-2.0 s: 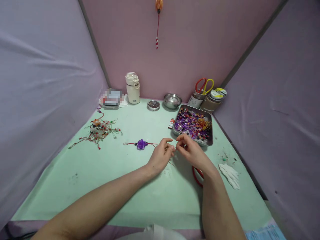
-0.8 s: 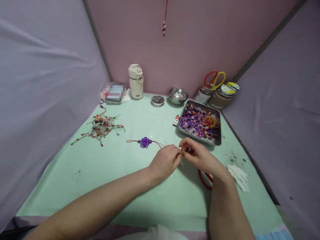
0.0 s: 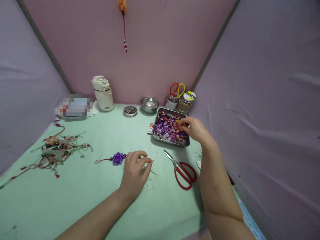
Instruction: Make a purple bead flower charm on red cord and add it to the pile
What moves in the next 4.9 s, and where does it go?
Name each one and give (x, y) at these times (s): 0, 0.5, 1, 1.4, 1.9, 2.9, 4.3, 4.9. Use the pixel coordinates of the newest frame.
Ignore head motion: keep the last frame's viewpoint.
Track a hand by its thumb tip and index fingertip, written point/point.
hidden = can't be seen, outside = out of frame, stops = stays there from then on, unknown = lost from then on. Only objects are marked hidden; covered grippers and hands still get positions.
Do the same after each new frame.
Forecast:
small pale bead: hidden hidden hidden hidden (149, 148) (145, 154) hidden hidden
left hand: (148, 161)/(151, 162) (145, 159)/(148, 160) (144, 159)/(147, 160) (144, 159)/(147, 160) (142, 156)/(145, 157) stops
right hand: (180, 127)/(177, 128) (169, 132)/(168, 134) (171, 132)/(169, 133) (179, 121)/(176, 121) (150, 148)/(151, 146) (147, 153)/(148, 150) (146, 155)/(147, 153) (146, 154)/(146, 153)

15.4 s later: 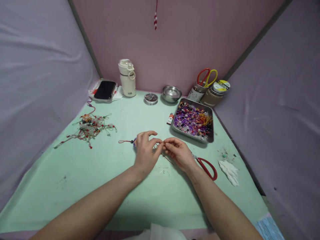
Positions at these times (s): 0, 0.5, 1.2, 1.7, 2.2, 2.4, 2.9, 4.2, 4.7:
right hand: (165, 144)/(165, 142) (164, 144)/(165, 142) (187, 132)/(185, 131) (186, 124)/(182, 123) (190, 120)/(186, 121) (194, 118)/(191, 119) (186, 119)/(184, 122) (168, 139)/(169, 138) (166, 142)/(167, 140)

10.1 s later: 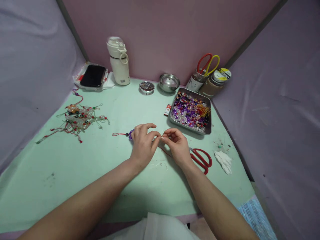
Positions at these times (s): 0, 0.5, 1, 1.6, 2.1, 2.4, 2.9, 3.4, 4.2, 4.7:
purple bead flower charm on red cord: (131, 135) (131, 135) (131, 135) (130, 135) (128, 134) (139, 134) stops
small clear bead: (162, 137) (162, 137) (162, 137) (157, 140) (154, 142) hidden hidden hidden hidden hidden
left hand: (158, 136)/(160, 138) (159, 135)/(160, 136) (159, 136)/(160, 138) (159, 134)/(157, 131) (160, 135)/(153, 131) (146, 127)/(141, 124) (142, 126)/(140, 123) (142, 127)/(141, 123) (142, 127)/(142, 127) (144, 128)/(143, 129)
right hand: (162, 137)/(166, 133) (164, 137)/(167, 132) (163, 137)/(166, 133) (163, 137)/(166, 132) (167, 137)/(166, 131) (191, 133)/(189, 132) (176, 134)/(175, 135) (177, 133)/(172, 130) (150, 131)/(146, 132) (149, 131)/(146, 133)

